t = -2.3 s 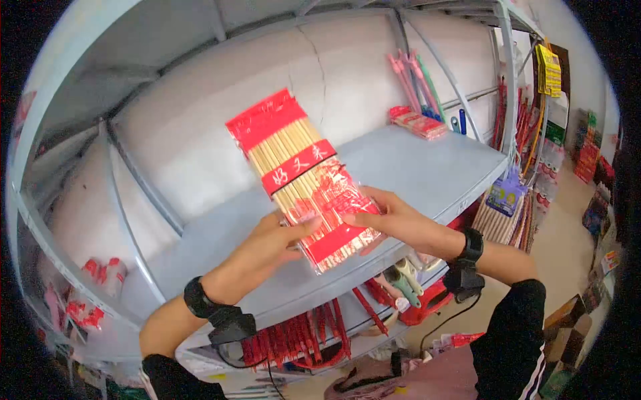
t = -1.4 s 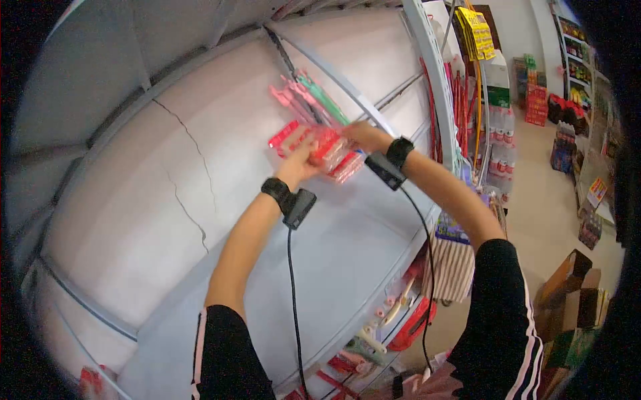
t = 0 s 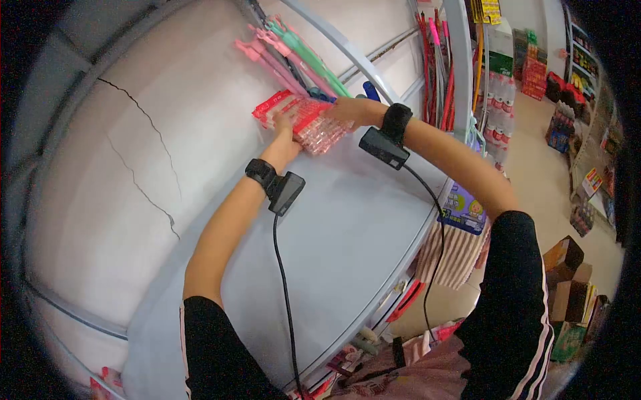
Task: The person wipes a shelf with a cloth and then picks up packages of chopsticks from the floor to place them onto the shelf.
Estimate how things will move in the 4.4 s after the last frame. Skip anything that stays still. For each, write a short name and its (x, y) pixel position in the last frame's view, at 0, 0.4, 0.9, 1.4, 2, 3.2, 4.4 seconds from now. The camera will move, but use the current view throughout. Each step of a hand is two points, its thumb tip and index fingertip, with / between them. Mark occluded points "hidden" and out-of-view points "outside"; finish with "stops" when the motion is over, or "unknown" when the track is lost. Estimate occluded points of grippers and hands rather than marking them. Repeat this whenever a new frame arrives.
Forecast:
left hand: (282, 106)/(304, 104) (285, 104)/(307, 102) (295, 96)/(313, 100) (296, 104)/(312, 101) (294, 108)/(314, 106) (283, 124)/(302, 135) outside
right hand: (345, 129)/(320, 117) (329, 119)/(330, 115) (334, 121)/(335, 116) (337, 122)/(330, 115) (342, 120)/(337, 109) (358, 106)/(354, 103) outside

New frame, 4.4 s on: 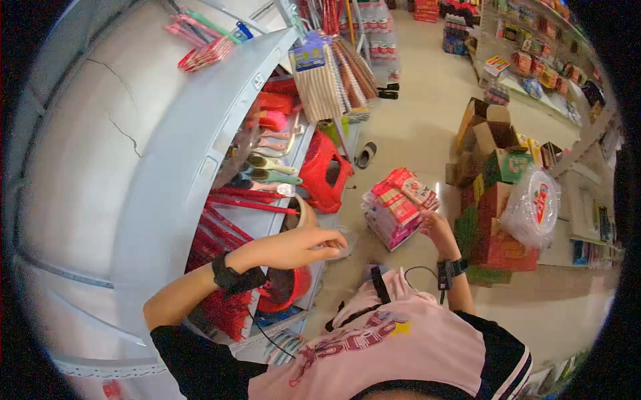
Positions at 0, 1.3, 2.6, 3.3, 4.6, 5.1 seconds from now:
left hand: (338, 255)/(342, 248) (215, 63)/(220, 67) (184, 49)/(202, 45) (186, 49)/(204, 45) (204, 52)/(193, 62) (205, 53)/(206, 52)
right hand: (427, 211)/(421, 212) (317, 75)/(309, 82) (208, 51)/(204, 53) (206, 52)/(207, 52) (206, 50)/(200, 49) (204, 49)/(202, 47)

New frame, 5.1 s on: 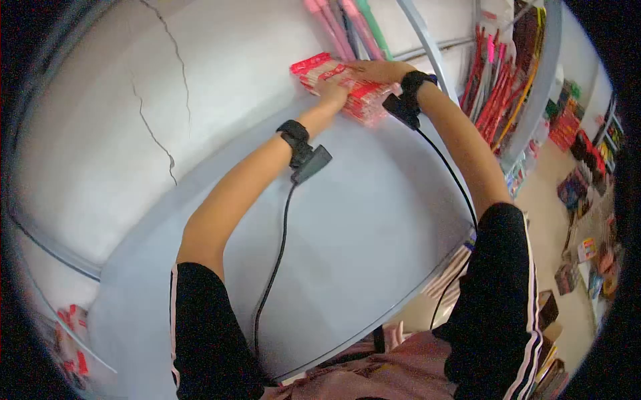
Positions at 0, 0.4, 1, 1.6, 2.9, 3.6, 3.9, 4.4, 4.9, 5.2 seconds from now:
red-banded pack of bamboo chopsticks: (343, 82) (355, 86) (350, 118) (350, 118) hidden hidden hidden hidden hidden hidden
panda-print chopstick pack: (436, 355) (436, 355) (436, 355) (436, 355) (436, 355) (436, 355) (438, 361) (399, 376) (400, 374) (388, 376)
red-banded pack of bamboo chopsticks: hidden hidden hidden hidden hidden hidden hidden (470, 362) (457, 356) (462, 367)
left hand: (349, 80)/(350, 75) (350, 76)/(355, 73) (430, 300)/(438, 285) outside (404, 392)/(402, 391) (414, 373)/(405, 368) (425, 367)/(418, 363) (410, 384)/(405, 377) (412, 382)/(404, 374) (402, 384)/(392, 375)
right hand: (351, 76)/(348, 64) (374, 70)/(363, 55) outside outside (443, 389)/(446, 385) (439, 370)/(452, 362) (443, 371)/(454, 363) (442, 368)/(453, 361) (438, 371)/(449, 364) (433, 376)/(441, 372)

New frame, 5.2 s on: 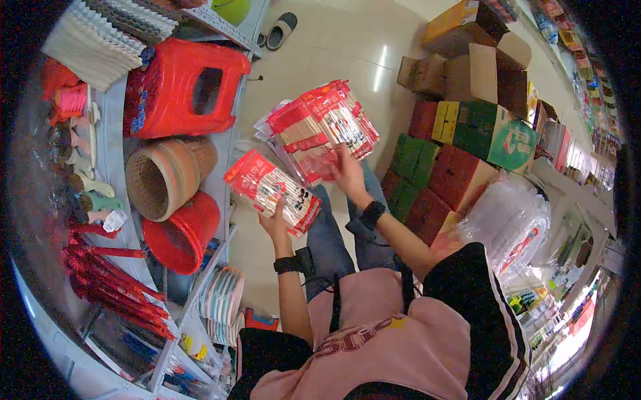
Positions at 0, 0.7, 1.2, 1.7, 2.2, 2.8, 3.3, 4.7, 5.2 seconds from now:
panda-print chopstick pack: (272, 192) (300, 174) (306, 174) (281, 182) (279, 187) (192, 283) (118, 361) hidden hidden
panda-print chopstick pack: (343, 120) (336, 121) (332, 121) (291, 175) (294, 184) (206, 319) (123, 373) hidden hidden
red-banded pack of bamboo chopsticks: (302, 135) (307, 123) (307, 123) (307, 123) (307, 123) (307, 123) (307, 123) hidden hidden
left hand: (285, 198)/(264, 192) (303, 182)/(296, 172) (307, 181)/(299, 172) (279, 188)/(292, 178) (300, 198)/(283, 186) outside/(177, 389) outside/(124, 397) unknown
right hand: (331, 161)/(338, 148) (347, 145)/(363, 135) (346, 154)/(357, 140) (321, 203)/(328, 177) (318, 213)/(326, 174) (222, 329)/(204, 292) (131, 388)/(127, 370) unknown

